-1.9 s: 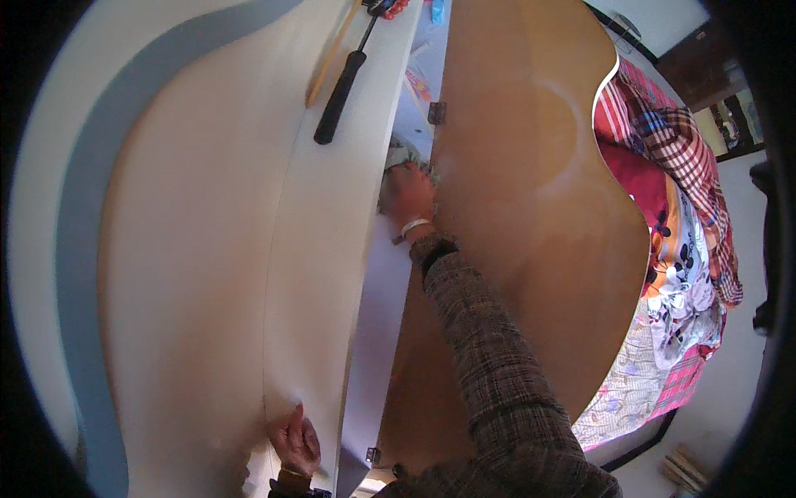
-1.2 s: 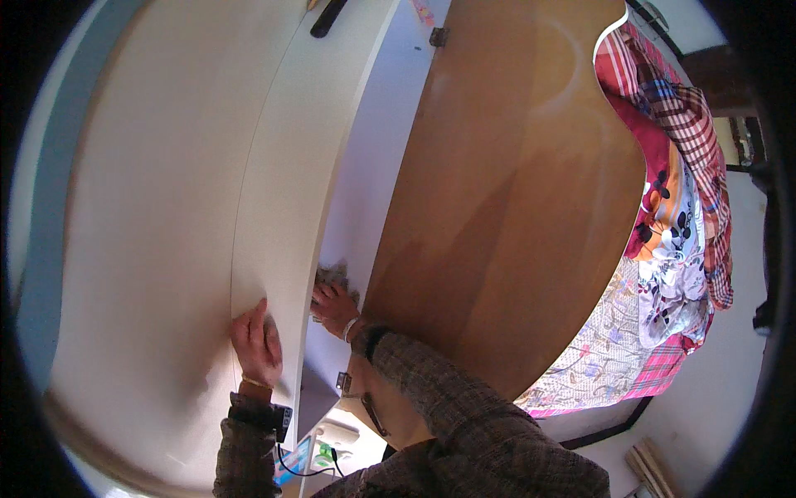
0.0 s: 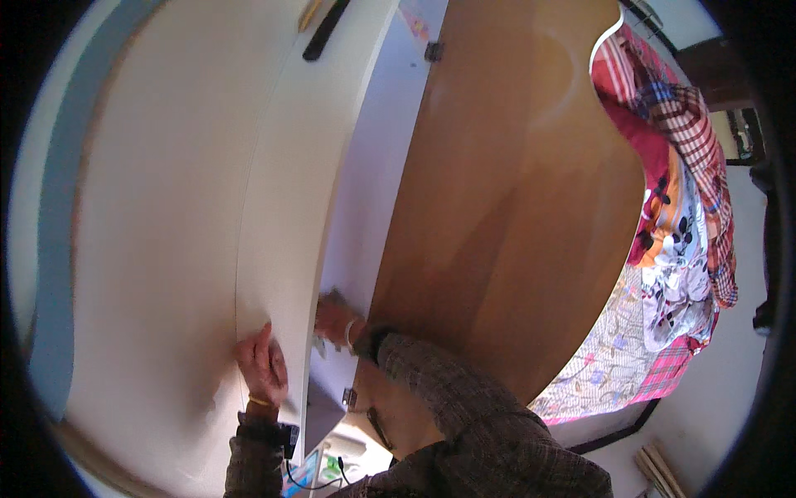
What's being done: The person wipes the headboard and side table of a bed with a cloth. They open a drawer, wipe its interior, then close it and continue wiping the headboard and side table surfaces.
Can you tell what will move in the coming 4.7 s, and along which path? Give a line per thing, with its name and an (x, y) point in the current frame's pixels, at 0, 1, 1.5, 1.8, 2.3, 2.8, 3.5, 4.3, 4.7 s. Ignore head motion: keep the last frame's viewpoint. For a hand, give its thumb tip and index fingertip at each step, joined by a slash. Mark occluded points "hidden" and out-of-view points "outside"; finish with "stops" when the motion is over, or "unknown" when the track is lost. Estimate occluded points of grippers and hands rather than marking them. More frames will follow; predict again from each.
gray-green cleaning cloth: (328, 311) (503, 80) (433, 160) (577, 71) (398, 150) (580, 121) (462, 414) (561, 403) (540, 395)
left hand: (277, 348)/(266, 325) (274, 335)/(281, 343) (266, 331)/(265, 330) (275, 328)/(274, 357) (267, 326)/(270, 354) (277, 339)/(269, 314) (317, 361)/(317, 343) outside outside
right hand: (305, 307)/(291, 289) (505, 88)/(510, 82) (455, 167)/(459, 149) (566, 84)/(573, 75) (408, 156)/(406, 144) (572, 146)/(582, 129) (483, 427)/(466, 414) (573, 395)/(557, 392) (553, 387)/(534, 388)

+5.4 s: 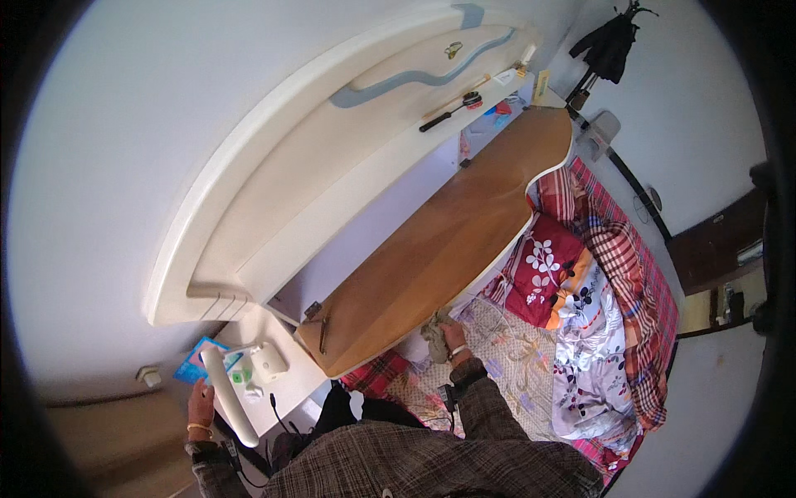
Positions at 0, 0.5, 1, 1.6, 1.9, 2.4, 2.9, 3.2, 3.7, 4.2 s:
gray-green cleaning cloth: (434, 336) (430, 329) (430, 322) (419, 314) (428, 326) (447, 338) (458, 177) (437, 138) (408, 143) (304, 229)
hinged wooden headboard panel: (463, 237) (463, 237) (463, 237) (453, 221) (457, 229) (450, 226) stops
left hand: (210, 389)/(202, 378) (215, 383)/(205, 373) (218, 370)/(200, 352) (207, 198)/(210, 166) (237, 160)/(239, 122) (235, 160)/(234, 120) (228, 168)/(222, 132) (220, 177)/(202, 145) (223, 173)/(208, 138) (235, 159)/(234, 123)
right hand: (437, 322)/(434, 317) (428, 319)/(432, 308) (425, 310)/(428, 304) (417, 304)/(422, 296) (425, 318)/(430, 309) (448, 335)/(442, 326) (460, 175)/(466, 164) (430, 155)/(434, 141) (400, 157)/(402, 143) (300, 245)/(295, 229)

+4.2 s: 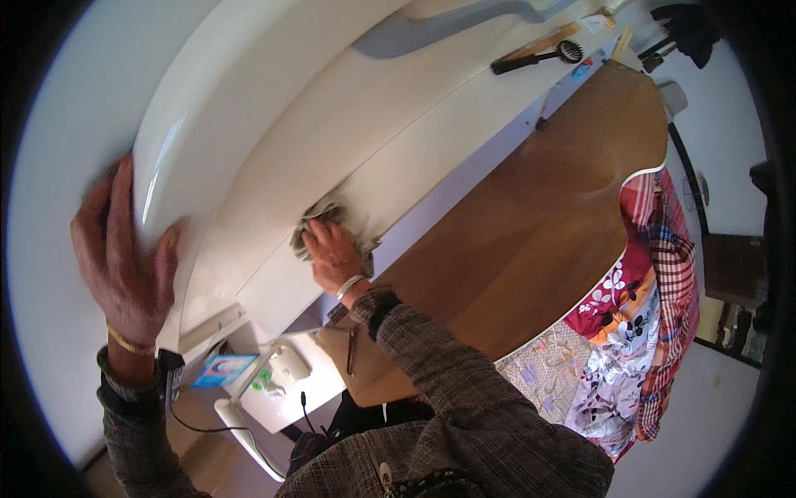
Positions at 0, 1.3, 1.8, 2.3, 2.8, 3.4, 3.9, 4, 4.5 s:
gray-green cleaning cloth: (322, 229) (316, 273) (314, 228) (287, 345) (373, 387) (280, 443) (250, 480) (230, 484) (138, 309)
left hand: (164, 224)/(130, 163) (187, 199)/(135, 135) (192, 198)/(141, 133) (201, 189)/(156, 129) (279, 423)/(245, 389) (271, 477)/(258, 434) (247, 490)/(233, 472) (235, 495)/(221, 477) (150, 361)/(117, 332)
right hand: (318, 253)/(310, 231) (317, 302)/(311, 276) (309, 246)/(305, 230) (290, 341)/(282, 329) (320, 376)/(309, 361) (281, 432)/(266, 421) (302, 480)/(284, 464) (343, 440)/(329, 425) (503, 187)/(497, 180)

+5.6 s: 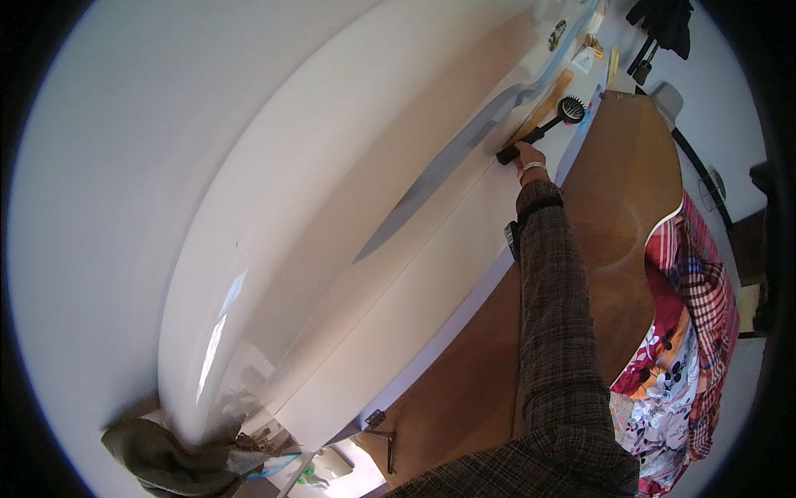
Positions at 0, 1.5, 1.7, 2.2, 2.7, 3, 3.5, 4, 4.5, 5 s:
gray-green cleaning cloth: (168, 458) hidden hidden hidden (180, 381) (178, 378) (188, 381) (202, 375) stops
hinged wooden headboard panel: (578, 286) (578, 286) (578, 286) (578, 286) (578, 286) (578, 286) (578, 286) (556, 304) (549, 290) (528, 262)
black massage hammer: (539, 132) (536, 128) (534, 134) (572, 202) (671, 334) (674, 329) (650, 347) stops
wooden back scratcher: (541, 112) (537, 108) (535, 113) (563, 182) (679, 290) (671, 303) (662, 340) stops
right hand: (512, 141)/(515, 144) (505, 135)/(506, 141) (501, 142)/(499, 147) (547, 223)/(535, 212) (641, 351)/(643, 344) (658, 339)/(661, 344) (561, 390)/(550, 386) (543, 386)/(548, 385) (504, 361)/(541, 339) (444, 333)/(505, 302)

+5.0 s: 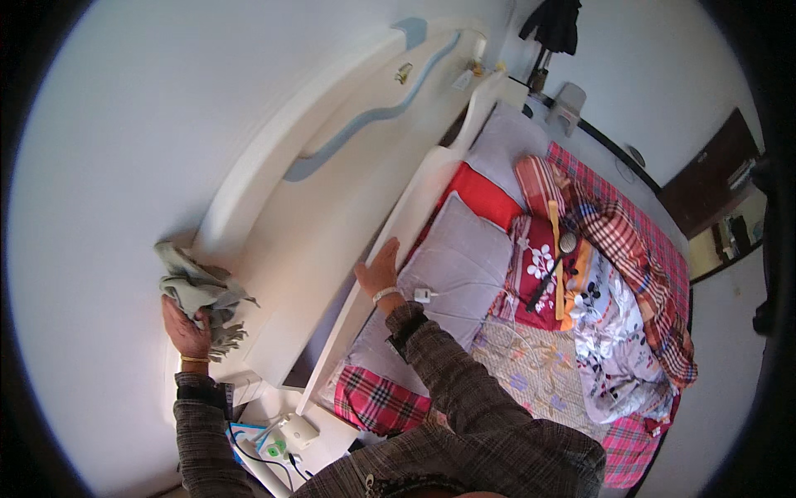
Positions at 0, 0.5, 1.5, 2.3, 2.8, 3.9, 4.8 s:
gray-green cleaning cloth: (201, 293) (208, 289) (208, 290) (355, 389) (283, 344) (282, 383) (381, 423)
hinged wooden headboard panel: (410, 218) (402, 198) (376, 207) (313, 370) stops
left hand: (194, 309)/(166, 296) (202, 311)/(174, 294) (206, 307)/(183, 293) (325, 447)/(307, 417) outside (270, 483)/(270, 475) (291, 427)/(267, 423)
right hand: (357, 264)/(395, 240) (335, 248)/(371, 226) (318, 246)/(351, 222) (361, 395)/(354, 369) (272, 349)/(275, 312) (272, 373)/(270, 362) (378, 417)/(374, 408)

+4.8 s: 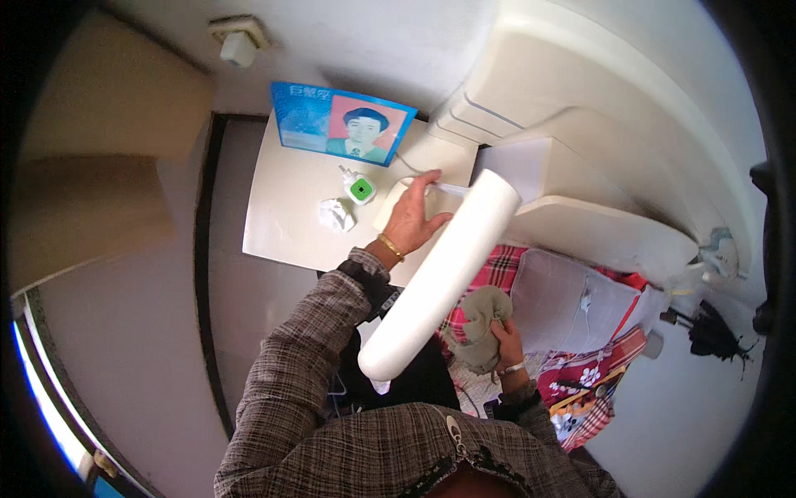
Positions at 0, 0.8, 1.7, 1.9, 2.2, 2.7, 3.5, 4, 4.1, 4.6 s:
gray-green cleaning cloth: (479, 324) (478, 269) (438, 173) (412, 213) (424, 258) (428, 215) (431, 218) (429, 222) (421, 218) (445, 248)
white desk lamp: (448, 205) (392, 278) (363, 303) (368, 295) (377, 253) (413, 218) stops
left hand: (449, 218)/(440, 177) (412, 242)/(413, 233) (384, 282)/(377, 266) (384, 277)/(379, 261) (393, 238)/(397, 230) (430, 206)/(429, 198) (428, 203)/(426, 197) (430, 204)/(427, 194) stops
right hand: (492, 320)/(492, 306) (486, 272)/(486, 254) (416, 181)/(415, 162) (397, 237)/(389, 221) (423, 269)/(412, 256) (428, 235)/(431, 217) (414, 247)/(417, 229) (416, 251)/(415, 235) (406, 247)/(403, 231) (445, 255)/(445, 240)

